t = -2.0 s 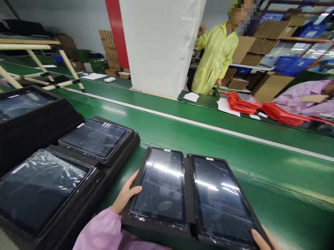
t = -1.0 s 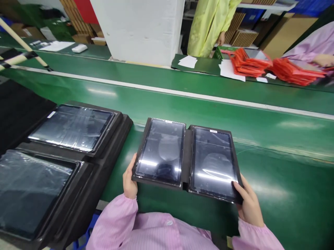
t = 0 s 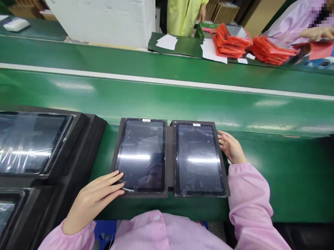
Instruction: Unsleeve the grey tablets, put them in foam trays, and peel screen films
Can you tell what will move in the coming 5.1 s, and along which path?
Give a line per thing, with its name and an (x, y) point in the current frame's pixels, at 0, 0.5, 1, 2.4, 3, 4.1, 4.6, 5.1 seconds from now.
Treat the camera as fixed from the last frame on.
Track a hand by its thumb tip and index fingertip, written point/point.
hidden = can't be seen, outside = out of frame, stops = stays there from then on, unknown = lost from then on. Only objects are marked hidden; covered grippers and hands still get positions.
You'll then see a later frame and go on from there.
clear screen film: (143, 155) (130, 149) (128, 151) (160, 155) (161, 158) (144, 166) (150, 172) (154, 175)
clear screen film: (198, 158) (194, 132) stops
left hand: (121, 192)/(127, 186) (102, 174)/(104, 179) (112, 187)/(113, 195) (123, 185)/(115, 170) (123, 188)/(115, 171) unknown
right hand: (221, 136)/(218, 132) (220, 134)/(218, 131) (179, 124)/(174, 122) (170, 125)/(174, 127) (169, 126)/(177, 133) (179, 167)/(180, 172) (189, 182)/(192, 184) (192, 185)/(191, 186)

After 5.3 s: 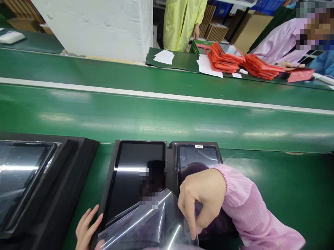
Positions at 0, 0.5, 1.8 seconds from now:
grey tablet: (199, 167) (199, 167) (205, 197)
clear screen film: (151, 224) (149, 230) (139, 210)
left hand: (103, 231)/(102, 215) (104, 230)/(103, 213) (191, 232)/(187, 234)
right hand: (200, 240)/(197, 241) (192, 231)/(188, 232) (216, 144)/(213, 141)

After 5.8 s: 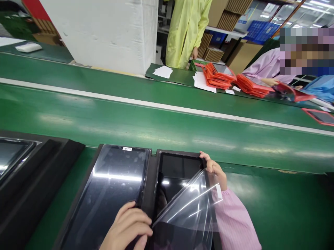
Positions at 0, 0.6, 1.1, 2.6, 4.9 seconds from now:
grey tablet: (112, 194) (112, 194) (112, 194) (112, 194) (126, 223)
grey tablet: (183, 201) (182, 201) (182, 198) (135, 210) (141, 225)
clear screen film: (190, 212) (197, 217) (196, 208) (135, 210) hidden
left hand: (143, 231)/(149, 236) (139, 224)/(154, 197) (148, 221)/(152, 197) (100, 236)/(112, 197) unknown
right hand: (206, 166)/(210, 173) (205, 163)/(210, 170) (201, 165)/(200, 159) (166, 243)/(176, 200) (113, 230)/(141, 163)

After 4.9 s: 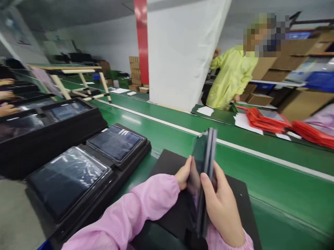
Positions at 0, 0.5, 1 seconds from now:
right hand: (202, 173)/(207, 158) (214, 172)/(210, 157) (217, 171)/(212, 157)

